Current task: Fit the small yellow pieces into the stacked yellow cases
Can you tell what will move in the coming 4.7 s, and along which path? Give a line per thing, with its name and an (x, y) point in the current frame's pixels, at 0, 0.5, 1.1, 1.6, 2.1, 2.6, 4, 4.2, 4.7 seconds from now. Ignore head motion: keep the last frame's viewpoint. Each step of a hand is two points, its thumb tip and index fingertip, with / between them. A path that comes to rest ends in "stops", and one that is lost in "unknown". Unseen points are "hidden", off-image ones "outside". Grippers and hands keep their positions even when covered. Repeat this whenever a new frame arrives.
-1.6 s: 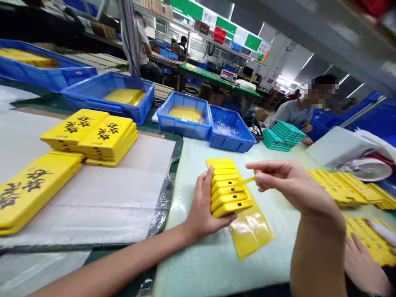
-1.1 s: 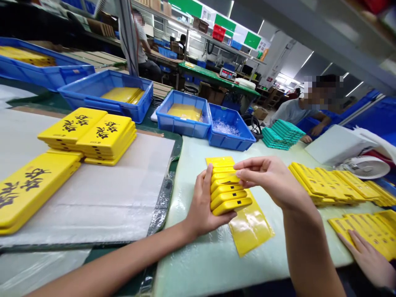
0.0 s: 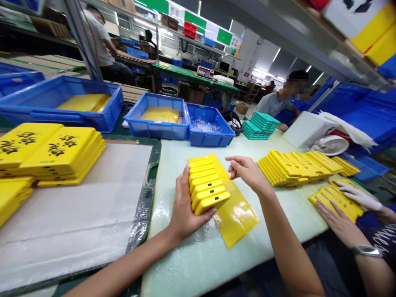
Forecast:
small yellow strip: hidden hidden hidden hidden (236, 184) (215, 182) (210, 188) (209, 188) hidden
small yellow strip: hidden hidden hidden hidden (240, 190) (231, 203) (231, 207) (234, 207) (218, 190)
right hand: (230, 165)/(223, 165) (230, 190)/(231, 193) (229, 190)/(232, 188) (230, 190)/(232, 189) (240, 178)/(242, 180) (219, 174)/(222, 176) (218, 179)/(221, 191) (219, 184)/(223, 195) (221, 184)/(227, 175)

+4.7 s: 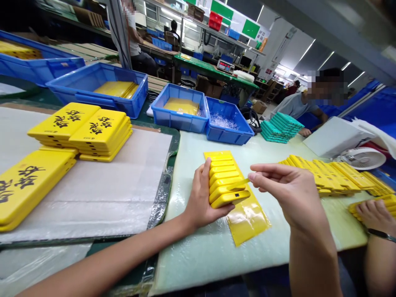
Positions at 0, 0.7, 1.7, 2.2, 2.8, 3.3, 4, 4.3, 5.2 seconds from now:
small yellow strip: (238, 183) (229, 187) hidden hidden hidden hidden hidden hidden hidden
small yellow strip: hidden hidden hidden hidden (248, 184) (234, 195) (232, 198) hidden hidden
small yellow strip: hidden hidden hidden hidden (271, 206) (256, 216) (257, 219) (256, 217) hidden
right hand: (244, 178)/(249, 170) (237, 183)/(239, 180) (233, 196)/(229, 191) (237, 198)/(232, 197) (261, 178)/(261, 179) (245, 188)/(243, 199) (244, 190)/(245, 205) (249, 205)/(247, 196) (247, 178)/(244, 179)

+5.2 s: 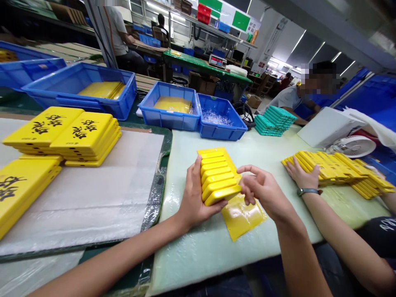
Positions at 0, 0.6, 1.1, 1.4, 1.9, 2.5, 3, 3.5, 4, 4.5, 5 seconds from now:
right hand: (238, 175)/(237, 176) (222, 188)/(224, 197) (217, 181)/(219, 189) (229, 173)/(230, 180) (235, 171)/(235, 180) (217, 184)/(225, 178) (219, 191)/(223, 183) (212, 186)/(210, 194) (209, 186)/(202, 187) (226, 178)/(225, 183) (254, 152)/(255, 157)

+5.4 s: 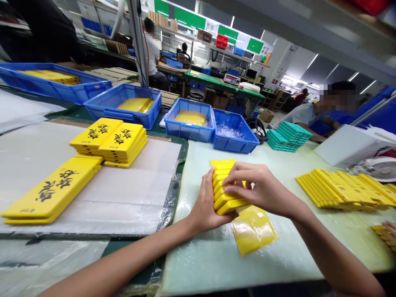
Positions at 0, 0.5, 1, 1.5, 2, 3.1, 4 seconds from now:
right hand: (226, 187)/(226, 192) (253, 161)/(253, 166) (246, 172)/(248, 178) (236, 178)/(235, 182) (222, 171)/(223, 176) (235, 167)/(238, 173) (238, 159)/(238, 163)

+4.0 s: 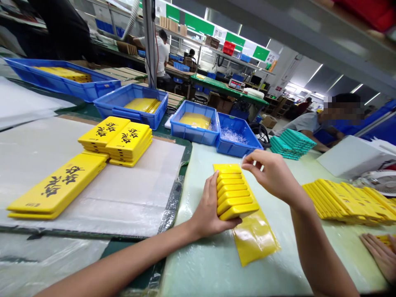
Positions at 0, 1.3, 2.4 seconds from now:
right hand: (244, 165)/(244, 169) (233, 169)/(232, 172) (252, 139)/(249, 136)

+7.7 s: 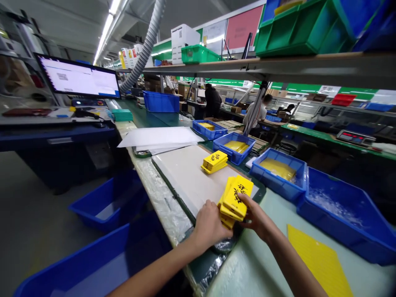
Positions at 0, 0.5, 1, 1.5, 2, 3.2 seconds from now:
stack of yellow cases with black lettering: (235, 200) (254, 221) (286, 282) (293, 241) (299, 240) hidden
left hand: (230, 232)/(220, 213) (244, 258)/(235, 235) (257, 280)/(295, 261) (286, 267)/(281, 205) (318, 260)/(292, 203) unknown
right hand: (237, 195)/(233, 200) (258, 211)/(250, 212) (288, 254)/(276, 258) (323, 233)/(294, 239) (325, 222)/(299, 213) outside

